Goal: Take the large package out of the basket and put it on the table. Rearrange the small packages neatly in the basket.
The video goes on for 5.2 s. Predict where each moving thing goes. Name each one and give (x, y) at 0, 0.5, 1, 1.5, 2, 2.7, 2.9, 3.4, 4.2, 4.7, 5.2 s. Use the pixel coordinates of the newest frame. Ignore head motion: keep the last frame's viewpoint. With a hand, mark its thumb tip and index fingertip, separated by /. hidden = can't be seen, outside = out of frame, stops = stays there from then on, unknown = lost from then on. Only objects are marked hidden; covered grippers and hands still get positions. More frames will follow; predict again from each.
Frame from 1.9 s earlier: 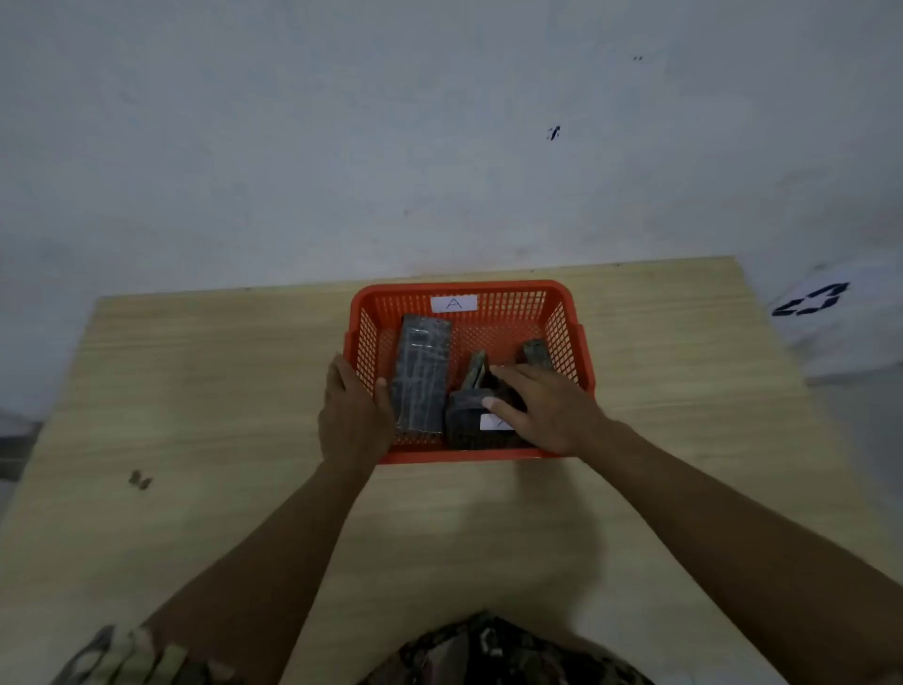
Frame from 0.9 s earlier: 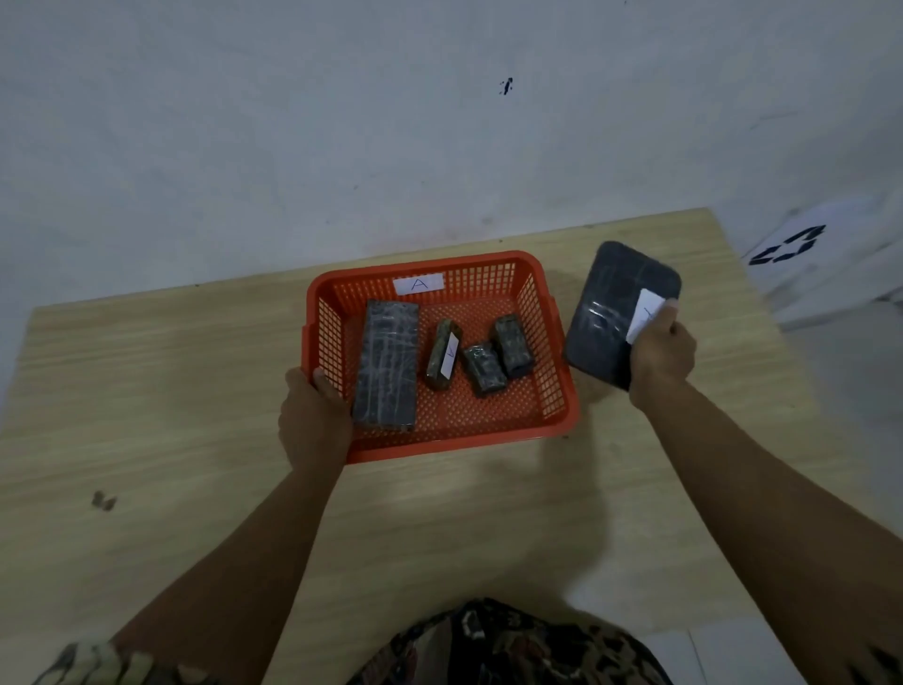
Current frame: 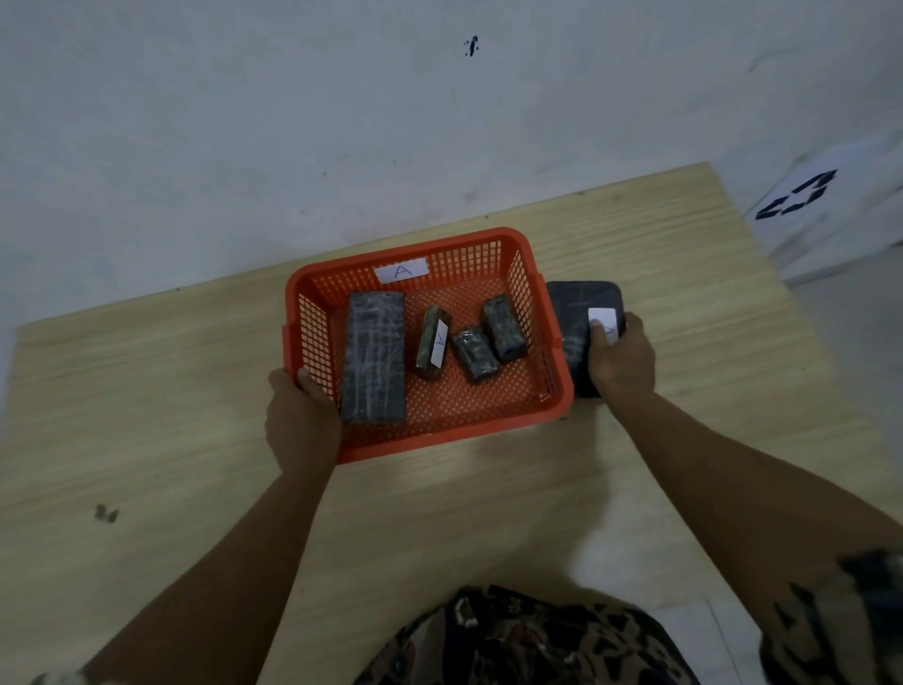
long black wrapped package: (374, 356) (374, 356) (377, 345) (426, 314) (531, 190) (557, 231) (552, 236) (519, 237) stops
small dark package with a short label: (504, 328) (504, 328) (504, 328) (504, 328) (504, 328) (504, 328) (504, 328) (504, 328) (472, 300) (452, 283) (463, 294)
left hand: (299, 371)/(294, 388) (350, 333)/(324, 300) (374, 260)/(370, 255) (373, 264)/(366, 271) (374, 261)/(365, 270) (377, 266)/(367, 272) (377, 267)/(365, 272) (378, 265)/(365, 271) (382, 263)/(361, 277) (381, 268)/(356, 279) (383, 267)/(354, 279)
right hand: (597, 322)/(617, 321) (443, 291)/(450, 284) (338, 395)/(383, 333) (454, 299)/(440, 321) (561, 191)/(539, 198) (579, 216)/(603, 217) (578, 219)/(593, 224) (538, 206)/(539, 206) (490, 339)/(489, 331) (453, 303)/(448, 264) (467, 310)/(467, 274)

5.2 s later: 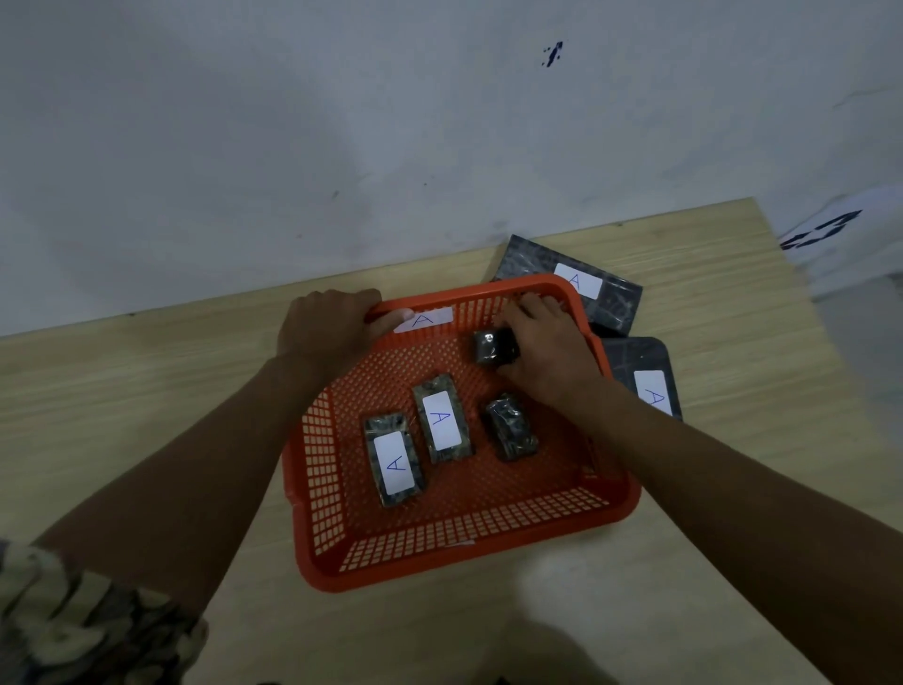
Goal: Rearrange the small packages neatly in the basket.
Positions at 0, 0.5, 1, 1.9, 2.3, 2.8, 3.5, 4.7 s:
small dark wrapped package: (509, 427) (509, 427) (509, 427) (504, 416) (488, 364) (505, 381) (515, 372) (523, 369)
small shiny greenish wrapped package: (442, 419) (442, 419) (442, 419) (442, 419) (442, 419) (442, 419) (442, 419) (434, 363)
right hand: (501, 365)/(502, 321) (497, 365)/(493, 318) (530, 346)/(515, 313) (489, 436)/(490, 376) (489, 390)/(501, 356) (500, 404)/(500, 361) (501, 397)/(501, 369) (453, 390)/(437, 328)

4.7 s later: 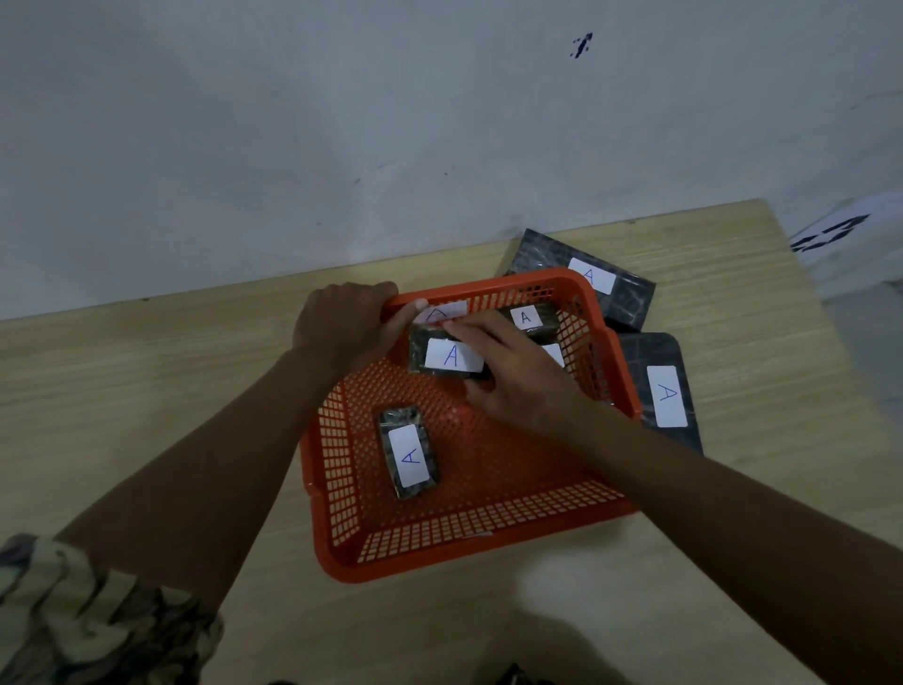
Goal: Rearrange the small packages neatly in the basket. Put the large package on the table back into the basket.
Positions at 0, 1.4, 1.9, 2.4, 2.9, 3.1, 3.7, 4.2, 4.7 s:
long black wrapped package: (583, 278) (583, 278) (583, 278) (583, 278) (583, 278) (568, 272) (526, 255) (565, 271) (527, 238)
small shiny greenish wrapped package: (408, 452) (408, 452) (414, 447) (456, 393) (456, 389) (461, 396) stops
right hand: (469, 380)/(455, 317) (401, 463)/(357, 428) (443, 454)/(414, 407) (480, 416)/(467, 371) (465, 401)/(471, 353) (522, 292)/(527, 286) (516, 275)/(534, 259) (512, 274)/(523, 237) (478, 241)/(490, 189)

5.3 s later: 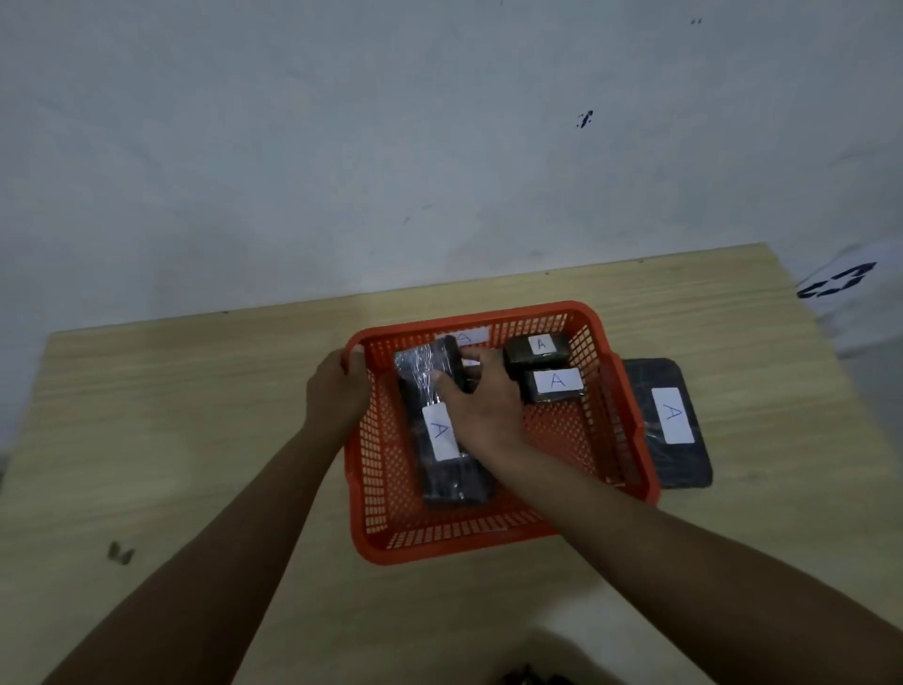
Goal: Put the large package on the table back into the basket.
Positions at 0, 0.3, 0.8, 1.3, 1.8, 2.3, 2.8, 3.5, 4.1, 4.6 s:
wide flat black package with rounded corners: (662, 422) (662, 422) (662, 422) (662, 422) (671, 406) (645, 414) (646, 310) (538, 439) (534, 467) (534, 466)
long black wrapped package: (443, 421) (410, 434) (412, 445) (411, 442) (413, 449) stops
left hand: (355, 341)/(365, 365) (348, 355)/(367, 387) (349, 357)/(365, 388) (365, 357)/(354, 352) (529, 332)/(515, 306) (534, 312)/(514, 322) (533, 313)/(513, 321) (513, 318)/(481, 336) (510, 317)/(475, 334) (512, 316)/(482, 316)
right hand: (434, 369)/(449, 357) (414, 387)/(419, 375) (398, 460)/(408, 407) (412, 423)/(416, 394) (637, 379)/(637, 372) (636, 402)/(689, 401) (651, 317)/(681, 285) (530, 418)/(517, 387) (519, 437)/(509, 402) (525, 420)/(523, 386)

